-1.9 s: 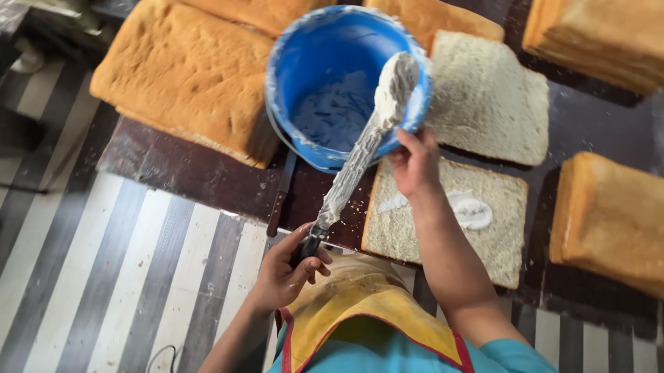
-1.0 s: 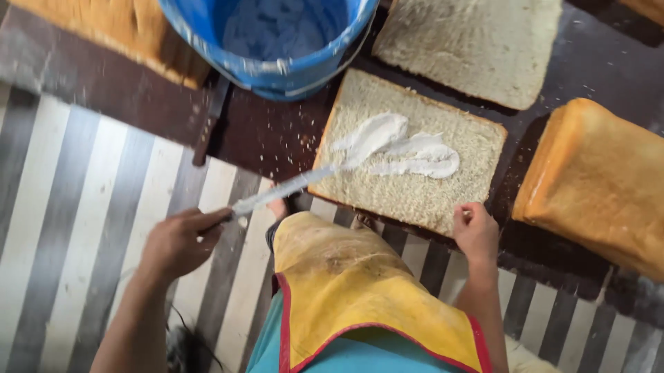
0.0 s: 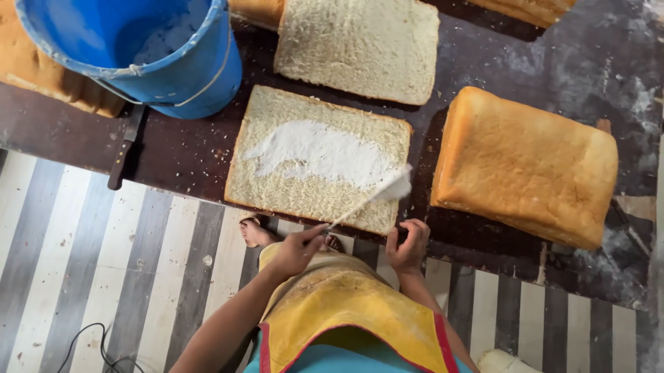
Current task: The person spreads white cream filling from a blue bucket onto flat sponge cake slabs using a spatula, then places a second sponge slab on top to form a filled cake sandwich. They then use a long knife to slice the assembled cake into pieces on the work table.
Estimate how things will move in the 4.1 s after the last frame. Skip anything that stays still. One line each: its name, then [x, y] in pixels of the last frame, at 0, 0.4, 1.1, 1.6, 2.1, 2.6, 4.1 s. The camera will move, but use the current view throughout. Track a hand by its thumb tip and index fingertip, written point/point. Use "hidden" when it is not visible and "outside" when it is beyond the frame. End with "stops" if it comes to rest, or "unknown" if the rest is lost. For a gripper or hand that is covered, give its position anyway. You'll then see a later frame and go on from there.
metal icing spatula with black handle: [361, 204] [313, 170] [351, 206] [358, 217] [335, 205] [211, 173] [305, 200]
left hand: [321, 239]/[324, 225] [300, 216]/[300, 204] [306, 236]/[313, 223] [318, 244]/[325, 229] [297, 240]/[301, 228] [201, 231]/[195, 217] [271, 245]/[272, 225]
right hand: [393, 227]/[403, 223] [377, 234]/[391, 226] [378, 234]/[392, 243] [380, 265]/[381, 274] [392, 273]/[391, 279] [385, 238]/[397, 240] [381, 231]/[392, 226]

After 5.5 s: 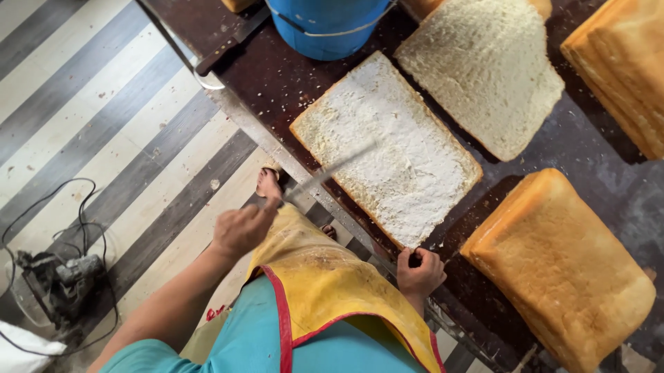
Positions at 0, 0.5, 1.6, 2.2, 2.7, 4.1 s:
metal icing spatula with black handle: [324, 174] [294, 144] [317, 145] [330, 141] [348, 159] [324, 188]
left hand: [272, 210]/[273, 195] [257, 191]/[256, 178] [273, 176]/[278, 159] [292, 191]/[297, 175] [307, 192]/[317, 180] [271, 208]/[279, 200]
right hand: [406, 251]/[416, 253] [410, 250]/[420, 252] [408, 251]/[418, 253] [398, 255]/[416, 252] [394, 254]/[410, 254] [395, 255]/[404, 259]

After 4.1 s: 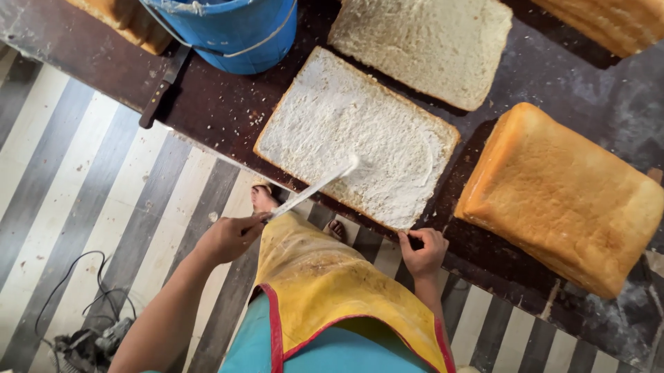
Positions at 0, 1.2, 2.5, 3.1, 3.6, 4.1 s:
metal icing spatula with black handle: [308, 193] [307, 174] [393, 174] [369, 169] [283, 96] [272, 89]
left hand: [262, 231]/[268, 219] [271, 225]/[277, 216] [367, 198]/[367, 196] [331, 194]/[336, 191] [263, 133]/[263, 119] [250, 125]/[250, 109]

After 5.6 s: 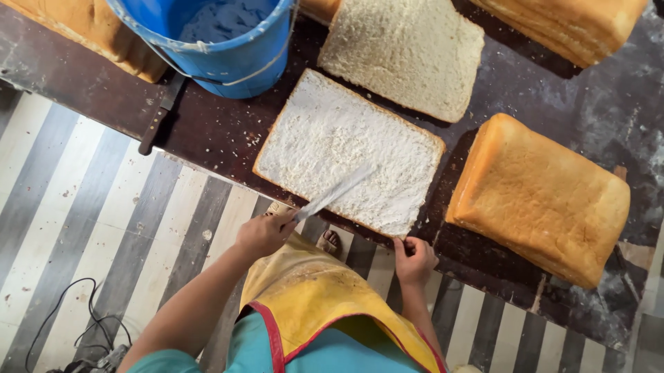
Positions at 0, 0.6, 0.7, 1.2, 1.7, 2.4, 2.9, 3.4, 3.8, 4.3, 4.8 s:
metal icing spatula with black handle: [330, 195] outside outside [148, 33] stops
sponge slab with cream on its cut face: [350, 153] [350, 153] [350, 153] [350, 153] [350, 153] [350, 153] [350, 153] [350, 153] [350, 153] [339, 214] [334, 211]
sponge slab with dark golden crust: [403, 54] [403, 54] [403, 54] [403, 54] [404, 40] [451, 14] [368, 134] [358, 143] [352, 154] stops
left hand: [295, 224]/[296, 212] outside [18, 24]/outside [147, 54]/[118, 12] [389, 38]/[379, 31] outside [291, 123]/[294, 121] [289, 141]/[286, 129] [281, 159]/[274, 143] [273, 162]/[263, 150] [267, 169]/[259, 153]
right hand: [396, 239]/[408, 242] [420, 239]/[423, 238] [418, 241]/[422, 240] [409, 234]/[413, 231] [449, 91]/[473, 79] [495, 61]/[513, 36] [445, 190]/[442, 184] [427, 215]/[435, 205] [417, 227]/[425, 216] [415, 230]/[421, 219] [400, 230]/[413, 223]

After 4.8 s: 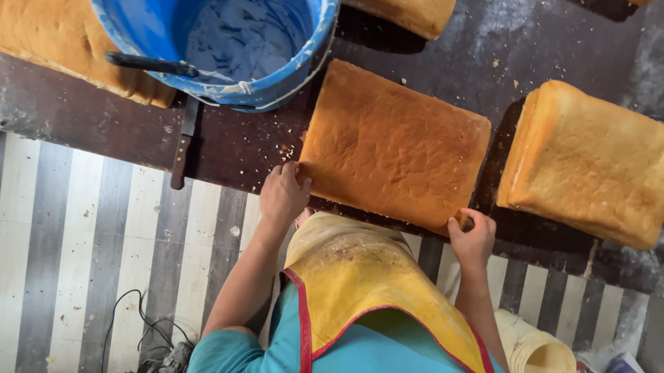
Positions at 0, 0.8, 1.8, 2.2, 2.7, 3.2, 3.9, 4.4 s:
sponge slab with dark golden crust: [394, 147] [392, 157] [390, 188] [390, 195] [492, 194] outside outside [646, 141]
stack of light golden sponge slabs: [586, 164] [586, 164] [586, 164] [586, 164] [586, 164] [586, 164] [564, 185] [548, 200]
left hand: [308, 181]/[296, 165] [312, 169]/[289, 138] [322, 150]/[319, 139] [314, 166]/[310, 141] [363, 181]/[361, 136] [565, 120]/[554, 108] [547, 119]/[530, 110] [541, 136]/[520, 100]
right hand: [452, 220]/[465, 211] [453, 212]/[465, 204] [441, 199]/[441, 197] [434, 209]/[436, 189] [541, 223]/[548, 181] outside outside outside/[661, 168]

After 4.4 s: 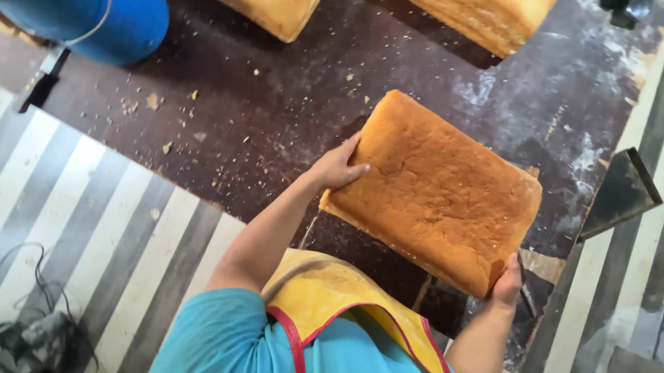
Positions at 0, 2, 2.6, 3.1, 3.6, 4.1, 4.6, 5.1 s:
sponge slab with dark golden crust: [434, 192] [379, 190] [354, 128] [368, 138] [342, 134] stops
stack of light golden sponge slabs: [389, 242] [337, 235] [306, 182] [314, 189] [296, 187] [305, 186] stops
long knife with wooden handle: [41, 75] hidden [162, 239] [212, 109] [269, 145] [353, 166] [351, 167] [385, 157]
right hand: [513, 254]/[502, 232] [464, 260]/[452, 240] [412, 159]/[406, 143] [406, 163]/[431, 152] [391, 168]/[416, 159] [416, 158]/[428, 157] [414, 134]/[417, 144] [438, 142]/[440, 145]

